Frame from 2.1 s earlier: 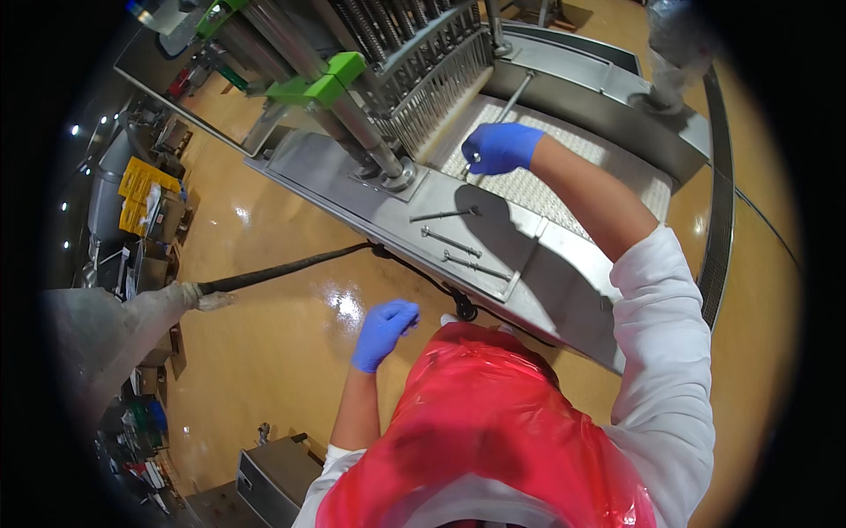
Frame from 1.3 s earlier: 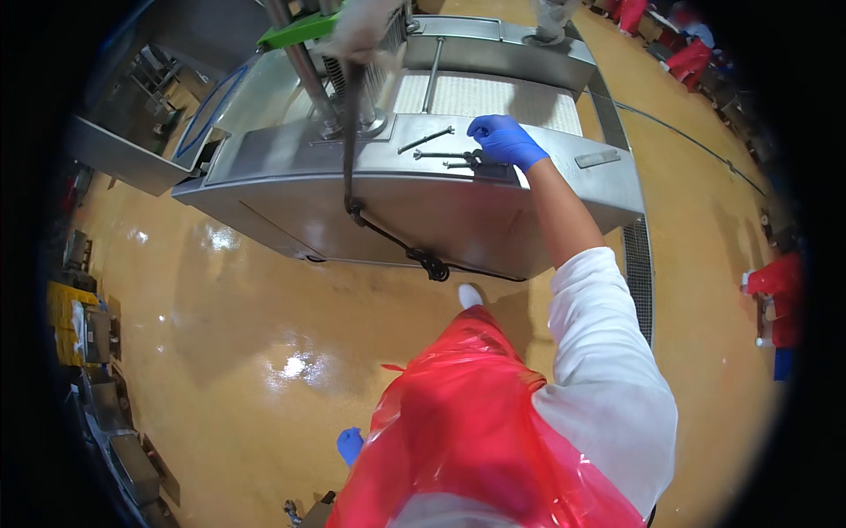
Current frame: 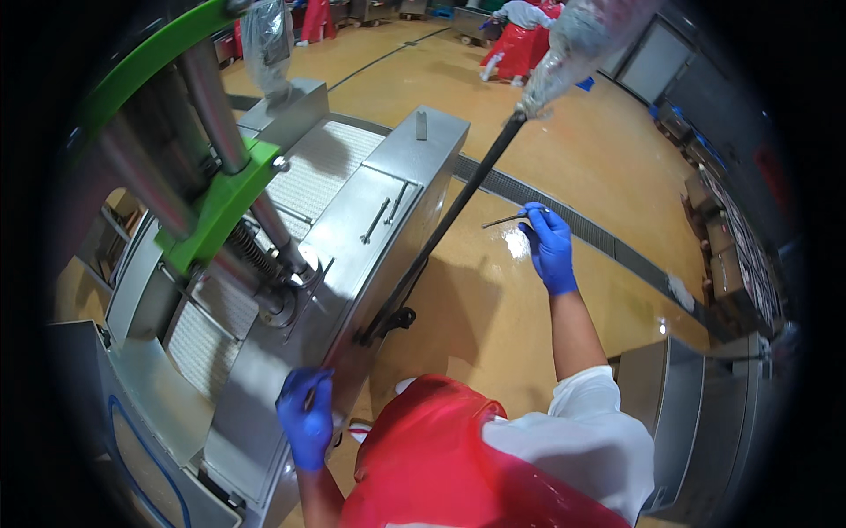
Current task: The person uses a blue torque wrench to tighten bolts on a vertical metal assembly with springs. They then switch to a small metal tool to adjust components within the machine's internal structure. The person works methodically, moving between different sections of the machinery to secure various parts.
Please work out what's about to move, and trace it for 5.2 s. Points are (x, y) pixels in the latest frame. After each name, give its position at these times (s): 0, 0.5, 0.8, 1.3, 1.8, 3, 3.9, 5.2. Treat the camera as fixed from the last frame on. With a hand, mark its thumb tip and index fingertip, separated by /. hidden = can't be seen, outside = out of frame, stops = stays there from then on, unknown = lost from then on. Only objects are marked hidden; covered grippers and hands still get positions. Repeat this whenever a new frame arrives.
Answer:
long steel bolt: (509, 219) (310, 378) (277, 373) (280, 364) (274, 352) hidden hidden hidden
left hand: (323, 382)/(325, 375) (309, 382)/(303, 363) (263, 374)/(263, 369) (267, 371)/(266, 368) (261, 357)/(264, 371) (262, 356)/(264, 304) (285, 427)/(271, 326) (254, 333)/(263, 299)
right hand: (535, 212)/(528, 206) (330, 389)/(316, 375) (295, 377)/(291, 371) (293, 367)/(292, 360) (294, 355)/(292, 347) (277, 338)/(272, 333) (267, 346)/(261, 337) (274, 353)/(270, 343)

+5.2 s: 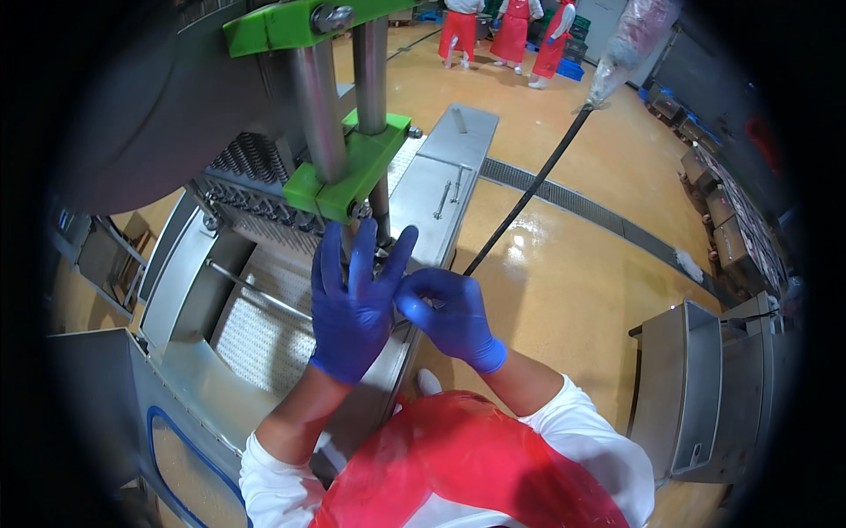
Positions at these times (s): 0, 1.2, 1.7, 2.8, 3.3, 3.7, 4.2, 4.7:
long steel bolt: hidden hidden hidden (385, 332) (387, 312) (388, 312) (395, 320) (401, 326)
left hand: (384, 281)/(410, 239) (428, 327)/(431, 257) (428, 340)/(440, 260) (307, 304)/(305, 308) (364, 318)/(363, 307) (362, 316)/(369, 318) (348, 330)/(363, 320) (353, 339)/(364, 324)
right hand: (402, 299)/(395, 292) (423, 290)/(413, 279) (414, 299)/(406, 282) (404, 330)/(397, 314) (405, 318)/(400, 310) (404, 320)/(404, 312) (410, 322)/(410, 317) (414, 328)/(414, 325)

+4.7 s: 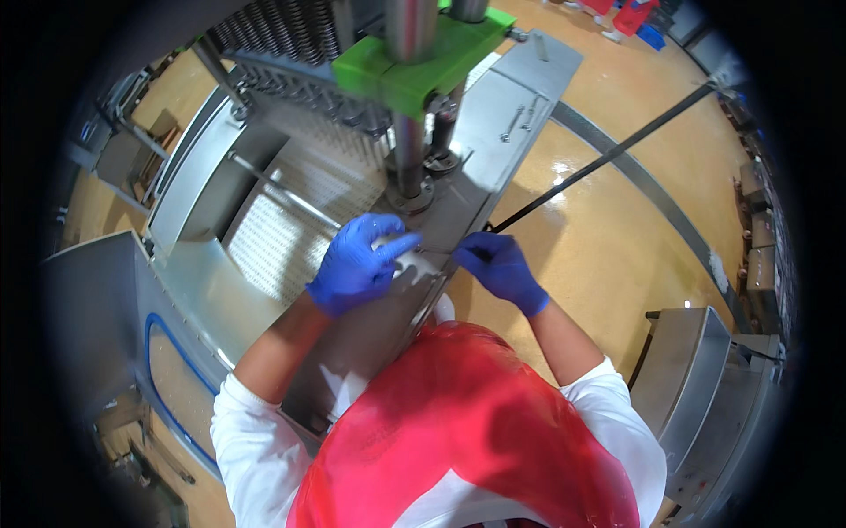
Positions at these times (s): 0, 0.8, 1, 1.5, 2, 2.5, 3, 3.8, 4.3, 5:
long steel bolt: (442, 252) (432, 251) (433, 257) (441, 238) (428, 239) (413, 241) (394, 244) (263, 147) hidden hidden
left hand: (384, 259)/(400, 243) (390, 256)/(405, 228) (407, 253)/(410, 246) (402, 262)/(399, 245) (425, 278)/(431, 256) (424, 271)/(428, 253) (378, 255)/(382, 241) (252, 124)/(252, 121) (264, 107)/(264, 105) (246, 90)/(243, 87)
right hand: (456, 258)/(456, 253) (450, 256)/(451, 253) (448, 260)/(450, 257) (450, 248)/(453, 240) (422, 270)/(418, 269) (434, 264)/(423, 242) (419, 249)/(404, 236) (267, 135)/(265, 133) (272, 122)/(268, 122) (272, 96)/(258, 96)

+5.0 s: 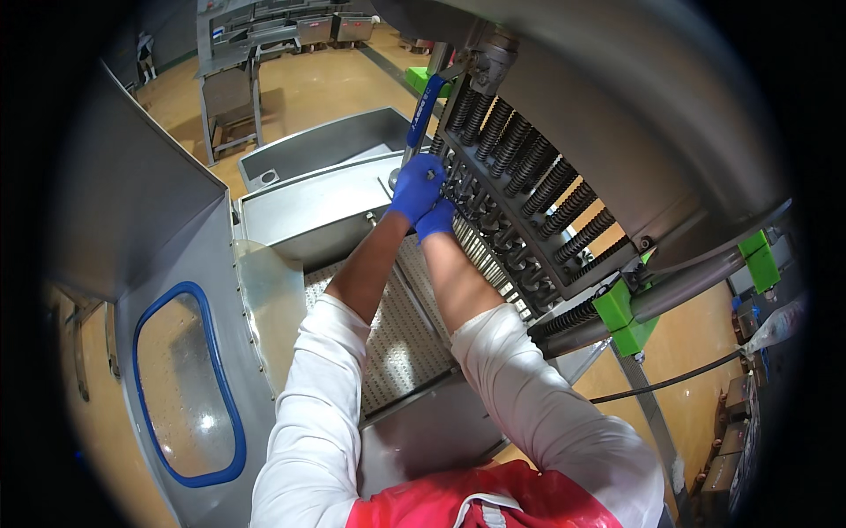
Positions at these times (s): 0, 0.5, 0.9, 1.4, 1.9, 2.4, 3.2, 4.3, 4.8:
left hand: (443, 174)/(442, 169) (451, 167)/(452, 165) (464, 173)/(464, 173) (461, 161)/(458, 159) (464, 160)/(462, 157) (459, 136)/(458, 135) (460, 132)/(460, 128) (485, 418)/(489, 417) (475, 417)/(476, 414)
right hand: (443, 190)/(429, 178) (441, 186)/(429, 175) (442, 177)/(430, 167) (460, 173)/(443, 161) (463, 174)/(445, 163) (474, 168)/(454, 159) (474, 171)/(455, 168) (475, 167)/(454, 170) (452, 171)/(451, 175)

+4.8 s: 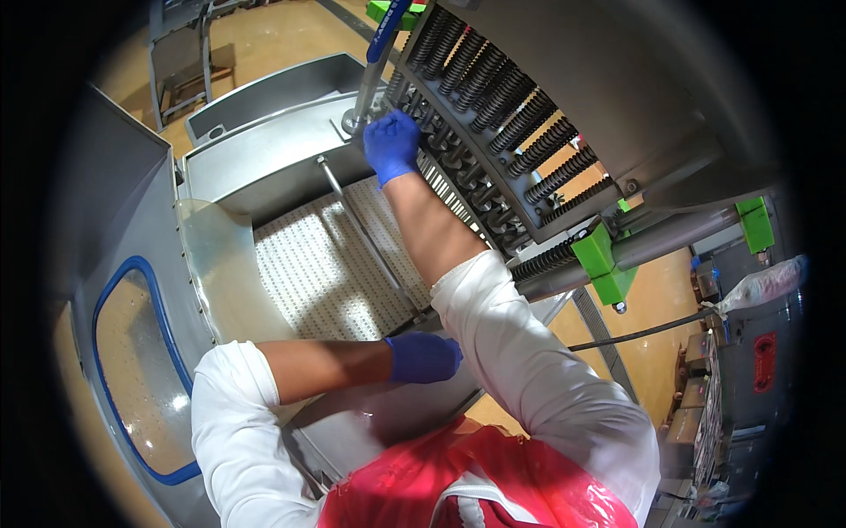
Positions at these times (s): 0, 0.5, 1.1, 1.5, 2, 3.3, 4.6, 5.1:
left hand: (440, 369)/(440, 366) (437, 369)/(436, 364) (419, 349)/(417, 343) (413, 353)/(416, 349) (418, 361)/(425, 355) (367, 103)/(368, 102) (414, 67)/(418, 63) (418, 60)/(418, 59)

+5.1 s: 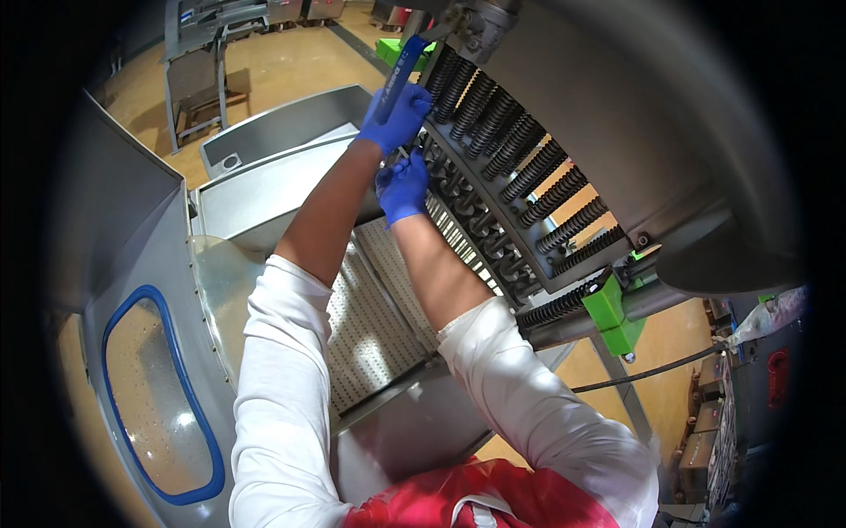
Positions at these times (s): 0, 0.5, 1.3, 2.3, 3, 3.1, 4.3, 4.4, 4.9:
left hand: (430, 102)/(430, 100) (435, 104)/(435, 95) (435, 109)/(430, 101) (428, 107)/(414, 94) (409, 95)/(408, 99) (413, 98)/(412, 102) (434, 117)/(435, 109) (425, 110)/(426, 106) (425, 105)/(422, 105)
right hand: (421, 151)/(411, 159) (422, 136)/(413, 147) (422, 140)/(405, 131) (417, 139)/(402, 126) (410, 137)/(394, 124) (412, 140)/(397, 127) (415, 141)/(406, 131) stops

